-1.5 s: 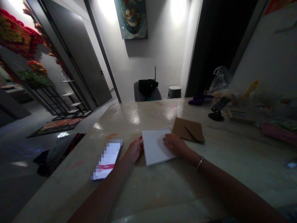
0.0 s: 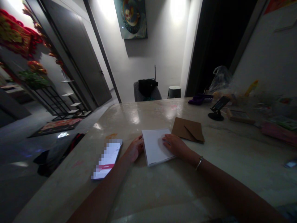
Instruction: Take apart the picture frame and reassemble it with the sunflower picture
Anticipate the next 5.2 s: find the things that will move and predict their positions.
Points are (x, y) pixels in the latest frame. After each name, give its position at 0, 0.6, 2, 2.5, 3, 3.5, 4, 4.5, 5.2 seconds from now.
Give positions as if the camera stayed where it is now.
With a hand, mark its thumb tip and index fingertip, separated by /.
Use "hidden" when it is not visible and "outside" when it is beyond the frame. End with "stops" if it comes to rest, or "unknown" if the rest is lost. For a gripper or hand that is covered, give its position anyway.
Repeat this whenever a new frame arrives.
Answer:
sunflower picture: (159, 146) (158, 145) (154, 137) (153, 146) (154, 145) (154, 146) (155, 145) (156, 142) (155, 140)
white picture frame: (158, 147) (157, 149) (156, 148) (156, 148) (156, 148) (157, 146) (157, 145) (157, 143) (157, 140)
left hand: (147, 142)/(148, 135) (150, 140)/(149, 136) (143, 138)/(145, 137) (145, 142)/(141, 133) (145, 142)/(141, 132) (142, 142)/(143, 134) (143, 142)/(143, 136) (143, 144)/(144, 140) (144, 144)/(144, 139)
right hand: (164, 143)/(162, 140) (159, 147)/(158, 142) (171, 134)/(167, 132) (170, 141)/(165, 142) (170, 142)/(166, 143) (169, 143)/(166, 143) (168, 146)/(167, 144) (170, 142)/(168, 136) (178, 131)/(177, 129)

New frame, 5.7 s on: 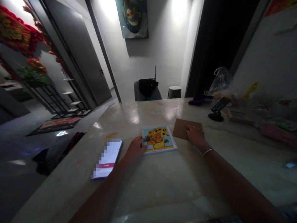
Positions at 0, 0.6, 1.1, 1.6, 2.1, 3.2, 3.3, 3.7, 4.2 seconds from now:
brown backing board with stand: (189, 130) (182, 125) (171, 134) (168, 135) (162, 139) stops
left hand: (146, 145)/(147, 139) (146, 144)/(146, 139) (146, 144)/(145, 138) (147, 144)/(146, 139) (148, 144)/(149, 136) (151, 146)/(151, 139) (152, 148)/(151, 139) (151, 148)/(150, 139) (149, 146)/(149, 137)
right hand: (188, 131)/(188, 128) (186, 126)/(185, 123) (174, 135)/(173, 132) (172, 136)/(173, 133) (166, 141)/(165, 137) (165, 140)/(163, 136) (165, 140)/(163, 136) (173, 131)/(171, 130) (175, 134)/(172, 135)

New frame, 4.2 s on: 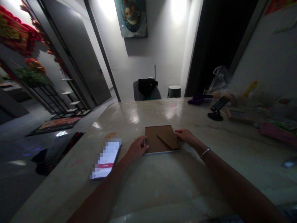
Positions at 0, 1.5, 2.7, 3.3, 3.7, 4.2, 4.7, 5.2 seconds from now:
white picture frame: (161, 139) (159, 153) (156, 143) (157, 140) stops
brown backing board with stand: (161, 139) (159, 153) (156, 142) (157, 140) stops
left hand: (147, 146)/(147, 137) (144, 137)/(144, 138) (141, 136)/(142, 132) (143, 137)/(144, 133) (143, 137)/(144, 134) (145, 142)/(146, 136) (142, 139)/(140, 127) (141, 140)/(141, 127)
right hand: (173, 133)/(171, 135) (168, 133)/(169, 137) (157, 164)/(153, 141) (160, 157)/(153, 143) (160, 156)/(153, 144) (159, 158)/(154, 145) (169, 134)/(169, 121) (174, 133)/(173, 119)

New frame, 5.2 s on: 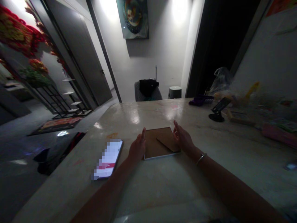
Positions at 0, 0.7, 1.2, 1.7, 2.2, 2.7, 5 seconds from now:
white picture frame: (160, 142) (160, 142) (159, 129) (163, 134) (161, 139) (162, 139) (155, 142)
brown backing board with stand: (160, 142) (160, 141) (161, 130) (161, 146) hidden hidden (155, 141)
left hand: (143, 140)/(143, 128) (145, 139)/(144, 135) unknown
right hand: (175, 133)/(175, 120) (165, 146)/(163, 137) (168, 134)/(166, 129) (166, 147)/(165, 150) (172, 133)/(172, 142) (177, 126)/(176, 139) (162, 148)/(159, 138)

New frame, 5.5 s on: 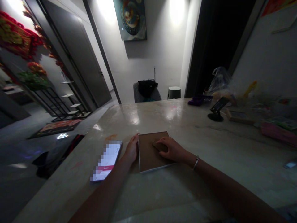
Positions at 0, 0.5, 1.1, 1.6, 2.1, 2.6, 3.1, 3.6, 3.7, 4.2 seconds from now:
white picture frame: (155, 151) (157, 151) (159, 153) (159, 153) (160, 153) (160, 153) (159, 153) (160, 148) stops
brown backing board with stand: (155, 151) (157, 150) (159, 152) (159, 152) (160, 153) (160, 153) (159, 150) (160, 141) (162, 138) (161, 137)
left hand: (141, 136)/(141, 134) (141, 136)/(141, 134) (142, 136)/(143, 134) (142, 136)/(143, 134) (143, 137)/(144, 136) (142, 136)/(143, 133) (144, 138)/(143, 132) (147, 141)/(146, 133) (149, 145)/(148, 134) (150, 146)/(149, 133)
right hand: (161, 154)/(155, 144) (168, 132)/(168, 130) (170, 132)/(168, 132) (170, 132)/(167, 133) (170, 131)/(167, 131) (170, 131)/(167, 128) (162, 143)/(161, 137) (165, 143)/(160, 137) (167, 140)/(162, 135) (167, 139)/(163, 135)

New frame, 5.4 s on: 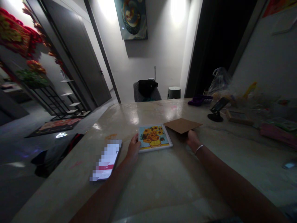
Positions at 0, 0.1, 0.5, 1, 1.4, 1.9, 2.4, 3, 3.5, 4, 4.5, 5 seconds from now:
sunflower picture: (154, 138) (154, 138) (154, 138) (154, 137) (154, 137) (153, 136) (154, 137) (153, 136) (153, 134) (153, 133) (160, 127) (158, 134)
left hand: (142, 144)/(140, 133) (142, 144)/(141, 133) (140, 145)/(141, 134) (144, 144)/(146, 137) (148, 144)/(145, 138) (150, 145)/(146, 138) (151, 145)/(145, 139) (151, 145)/(145, 139) (153, 146)/(146, 138) (153, 145)/(147, 136) (147, 146)/(148, 140) unknown

